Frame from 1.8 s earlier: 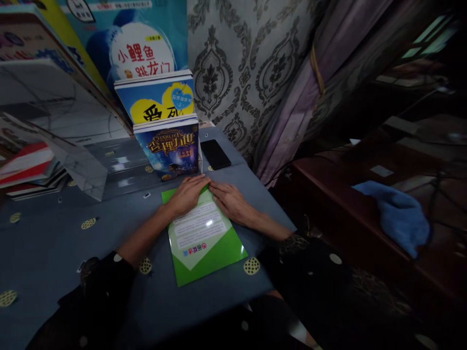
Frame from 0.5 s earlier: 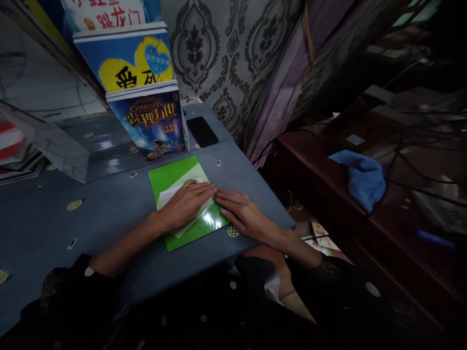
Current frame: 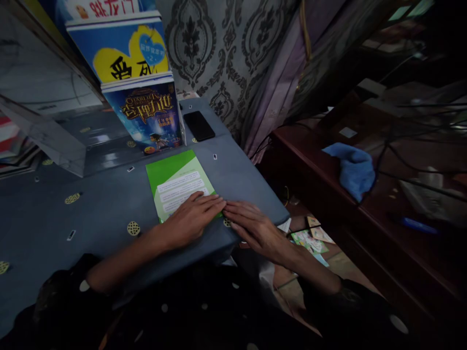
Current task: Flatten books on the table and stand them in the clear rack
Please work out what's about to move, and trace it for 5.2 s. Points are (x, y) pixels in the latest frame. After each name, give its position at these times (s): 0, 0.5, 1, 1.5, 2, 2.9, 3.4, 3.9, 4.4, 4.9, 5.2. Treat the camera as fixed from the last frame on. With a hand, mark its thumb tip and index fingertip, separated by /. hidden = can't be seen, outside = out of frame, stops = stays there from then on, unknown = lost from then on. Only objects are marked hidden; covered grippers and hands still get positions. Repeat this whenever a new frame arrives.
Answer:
green picture book: (182, 192) (182, 192) (182, 192) (182, 192) (182, 192) (182, 207) (174, 203) (162, 179) (175, 193) stops
left hand: (203, 215)/(226, 206) (208, 236)/(228, 216) (185, 254)/(204, 234) (159, 268)/(179, 246) (162, 266)/(179, 244) (155, 198)/(152, 183) (159, 188)/(161, 178) (138, 192)/(149, 174) (143, 210)/(162, 193) (136, 180)/(144, 171) (138, 177)/(147, 171)
right hand: (231, 225)/(216, 213) (233, 232)/(219, 220) (233, 231)/(218, 223) (201, 243)/(185, 234) (157, 208)/(144, 201) (181, 180)/(179, 171) (188, 177)/(192, 158) (188, 171)/(179, 161) (194, 184)/(183, 183) (187, 173)/(177, 166) (187, 173)/(178, 165)

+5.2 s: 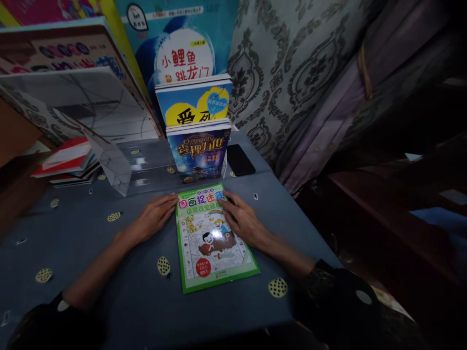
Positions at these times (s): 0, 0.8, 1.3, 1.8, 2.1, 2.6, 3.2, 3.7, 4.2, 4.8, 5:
left hand: (174, 208)/(182, 201) (200, 202)/(206, 194) (216, 194)/(222, 187) (218, 191)/(223, 186) (219, 194)/(225, 188) (225, 207)/(232, 202) (242, 252)/(254, 243) (245, 295)/(259, 275) (211, 312)/(225, 288) (178, 332)/(193, 300) (178, 331)/(193, 303)
right hand: (223, 211)/(213, 200) (223, 211)/(214, 200) (222, 210)/(214, 202) (222, 210)/(217, 200) (223, 209)/(219, 197) (233, 220)/(223, 212) (257, 273)/(240, 257) (267, 298)/(248, 275) (268, 298)/(248, 278) (255, 301)/(235, 283) (209, 334)/(187, 303)

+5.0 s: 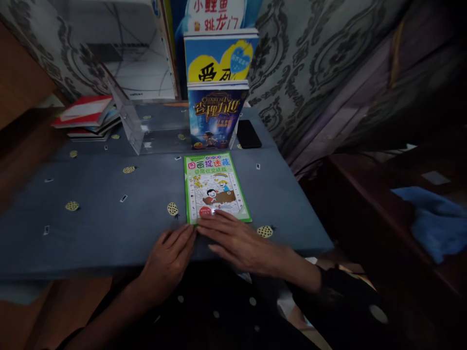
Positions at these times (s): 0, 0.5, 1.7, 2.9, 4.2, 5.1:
green picture book: (215, 187) (215, 187) (219, 193) (195, 163) outside (111, 12)
left hand: (186, 248)/(198, 233) (185, 243)/(198, 230) (198, 169)/(197, 169) (184, 167)/(186, 153) outside (92, 9)/(69, 2)
right hand: (211, 247)/(195, 229) (193, 200)/(181, 191) (224, 182)/(221, 169) (213, 172)/(216, 143) (147, 22)/(143, 6) (152, 52)/(154, 14)

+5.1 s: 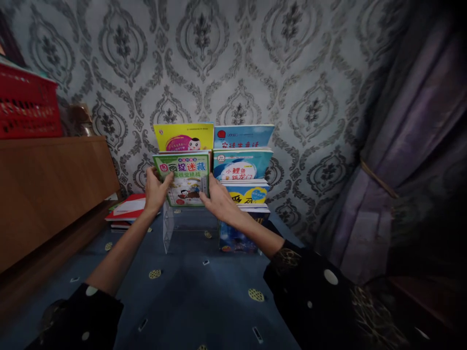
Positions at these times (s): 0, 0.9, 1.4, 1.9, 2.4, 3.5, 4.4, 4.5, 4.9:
left hand: (172, 172)/(160, 167) (172, 171)/(167, 170) (172, 171)/(166, 170) (173, 169)/(168, 152) (174, 164)/(172, 151) (172, 167)/(167, 150) (142, 203)/(139, 200) (143, 207)/(138, 204) (139, 216)/(139, 212)
right hand: (200, 191)/(203, 173) (199, 188)/(202, 174) (198, 190)/(204, 174) (199, 188)/(206, 172) (197, 221)/(192, 207) (195, 287)/(190, 283) (206, 279)/(200, 281) stops

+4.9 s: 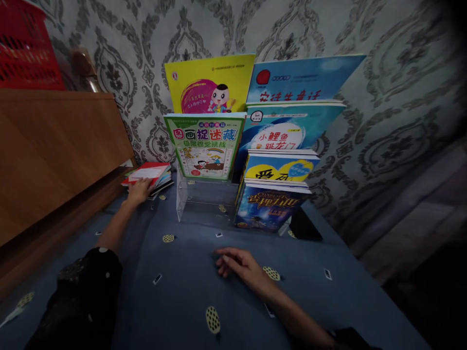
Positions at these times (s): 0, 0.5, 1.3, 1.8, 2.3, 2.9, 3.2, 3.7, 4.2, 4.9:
red picture book: (147, 173) (147, 174) (146, 182) (141, 206) (148, 242) (156, 279) (182, 305) (242, 313) (271, 317) (267, 315)
left hand: (154, 185)/(154, 181) (151, 184)/(153, 184) (143, 192)/(152, 182) (134, 222)/(148, 211) unknown
right hand: (222, 255)/(214, 254) (221, 257)/(213, 255) (219, 259)/(212, 256) (218, 260)/(211, 257) (217, 261)/(210, 258) (217, 261)/(210, 258) (223, 270)/(213, 265) (240, 288)/(229, 273) (248, 288)/(238, 266) (221, 271)/(217, 243)

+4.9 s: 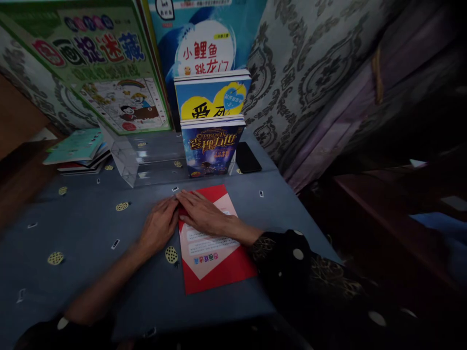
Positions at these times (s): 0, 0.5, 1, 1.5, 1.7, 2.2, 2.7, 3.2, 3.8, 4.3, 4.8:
red picture book: (213, 236) (213, 236) (213, 236) (213, 236) (213, 236) (213, 236) (213, 236) (213, 236) (213, 215) (212, 211) (210, 216)
left hand: (177, 210)/(184, 201) (179, 209)/(184, 200) (187, 210)/(189, 199) (220, 204)/(226, 194) (225, 203)/(232, 194) (230, 210)/(238, 203) (235, 230)/(244, 221) (251, 288)/(255, 247) (246, 258)/(248, 230) (243, 252)/(248, 230) (239, 261)/(254, 252)
right hand: (179, 217)/(172, 196) (202, 210)/(198, 191) (228, 187)/(218, 178) (231, 183)/(219, 178) (231, 184)/(219, 179) (229, 187)/(217, 183) (228, 188)/(216, 184) (228, 188)/(216, 184) (228, 189)/(218, 186) (226, 193)/(217, 189) (225, 196)/(217, 192)

